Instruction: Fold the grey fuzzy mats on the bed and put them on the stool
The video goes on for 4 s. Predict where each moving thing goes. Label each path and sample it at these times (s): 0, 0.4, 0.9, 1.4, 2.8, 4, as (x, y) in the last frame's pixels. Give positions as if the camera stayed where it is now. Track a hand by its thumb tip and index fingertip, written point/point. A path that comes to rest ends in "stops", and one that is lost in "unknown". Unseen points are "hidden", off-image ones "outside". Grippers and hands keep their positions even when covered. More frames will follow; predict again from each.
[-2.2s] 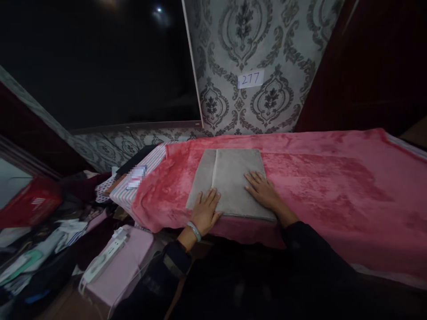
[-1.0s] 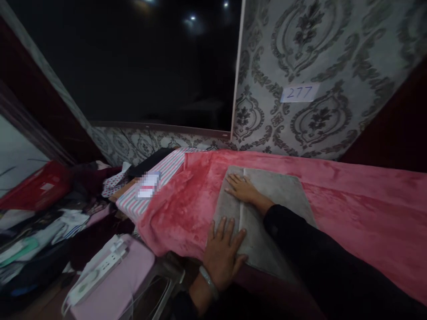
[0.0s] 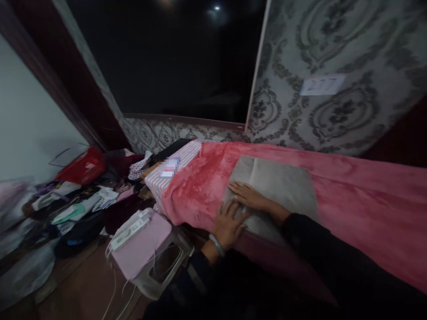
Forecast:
left hand: (247, 226)/(250, 213) (242, 223)/(249, 213) (280, 234)/(285, 215) (307, 207)/(310, 196) (284, 177)/(279, 166) (271, 224)/(272, 202)
right hand: (233, 199)/(226, 189) (298, 225)/(295, 207) (292, 243)/(288, 221) (285, 232)/(284, 211) (287, 179)/(289, 169) (280, 191)/(273, 179)

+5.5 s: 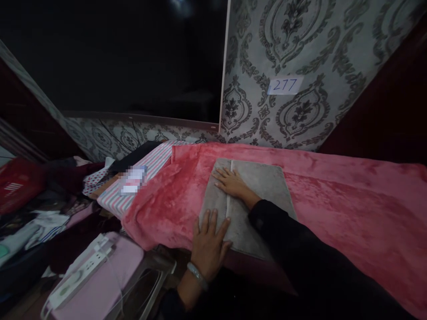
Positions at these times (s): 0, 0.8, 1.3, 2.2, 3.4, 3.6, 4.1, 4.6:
folded grey fuzzy mat: (248, 201) (248, 201) (248, 201) (248, 197) (258, 179) (276, 143) (247, 199) (250, 201)
left hand: (228, 241)/(230, 218) (205, 232)/(199, 210) (241, 254)/(244, 228) (242, 235)/(255, 220) (275, 162)/(249, 156) (243, 100)/(230, 115) (219, 177)/(212, 178) (221, 172)/(212, 169)

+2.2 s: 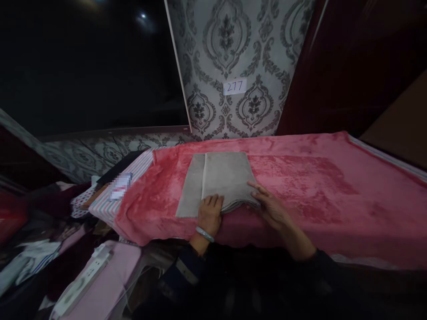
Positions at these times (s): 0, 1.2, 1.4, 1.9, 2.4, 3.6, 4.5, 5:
folded grey fuzzy mat: (219, 180) (209, 160) (216, 132) (222, 184) (223, 184) (235, 178) stops
left hand: (215, 209)/(224, 196) (181, 139)/(180, 141) (173, 109)/(176, 119) (194, 170)/(190, 172) (195, 166)/(189, 165) (198, 172)/(198, 173) (203, 169)/(197, 173) (209, 164)/(206, 162)
right hand: (251, 192)/(247, 182) (270, 178)/(268, 175) (296, 134)/(298, 127) (272, 171)/(269, 172) (253, 172)/(254, 166) (273, 173)/(273, 175) (270, 169)/(274, 159) (259, 172)/(261, 164)

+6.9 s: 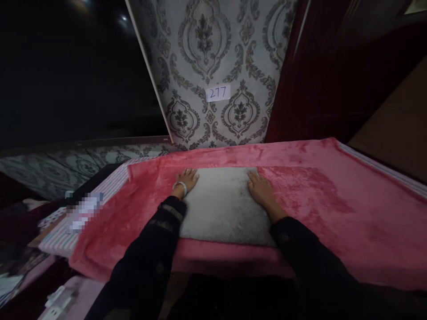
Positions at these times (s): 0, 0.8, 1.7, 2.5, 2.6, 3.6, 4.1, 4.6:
left hand: (200, 174)/(197, 169) (261, 224)/(258, 206) (203, 216)/(200, 204) (244, 228)/(243, 209) (239, 228)/(239, 209) (246, 199)/(242, 186) (196, 190)/(191, 182) (247, 182)/(246, 174)
right hand: (250, 181)/(248, 173) (269, 200)/(265, 188) (295, 200)/(284, 184) (299, 208)/(281, 191) (299, 208)/(281, 191) (252, 192)/(249, 181) (253, 186)/(250, 176) (253, 182)/(248, 173)

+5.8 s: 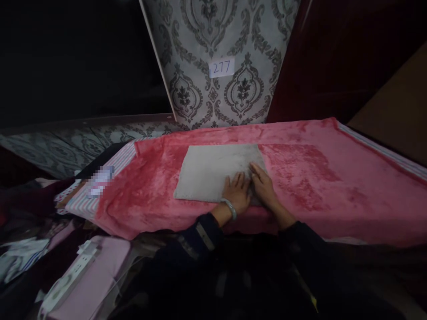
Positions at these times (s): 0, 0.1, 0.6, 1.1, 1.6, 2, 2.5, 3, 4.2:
left hand: (250, 193)/(249, 179) (253, 195)/(250, 180) (193, 190)/(192, 179) (227, 172)/(227, 160) (215, 163)/(210, 155) (194, 157)/(189, 151) (238, 155)/(237, 149) (197, 152)/(195, 148) unknown
right hand: (253, 173)/(247, 161) (252, 179)/(245, 167) (249, 179)/(243, 169) (247, 164)/(245, 154) (240, 169)/(241, 159) (249, 158)/(247, 148) (245, 156)/(244, 150) (245, 157)/(244, 151) (242, 177)/(244, 165)

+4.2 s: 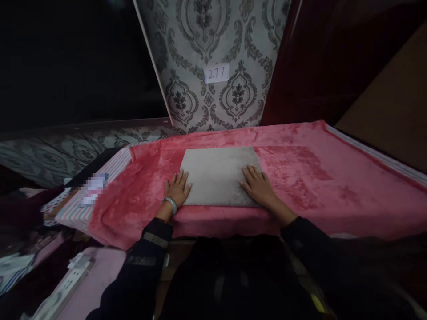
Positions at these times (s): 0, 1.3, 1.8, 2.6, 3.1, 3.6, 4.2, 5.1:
right hand: (240, 180)/(242, 167) (273, 175)/(262, 167) (238, 171)/(238, 161) (237, 174)/(236, 164) (237, 174)/(237, 164) (238, 173)/(237, 164) (238, 172)/(237, 163) (267, 147)/(260, 142)

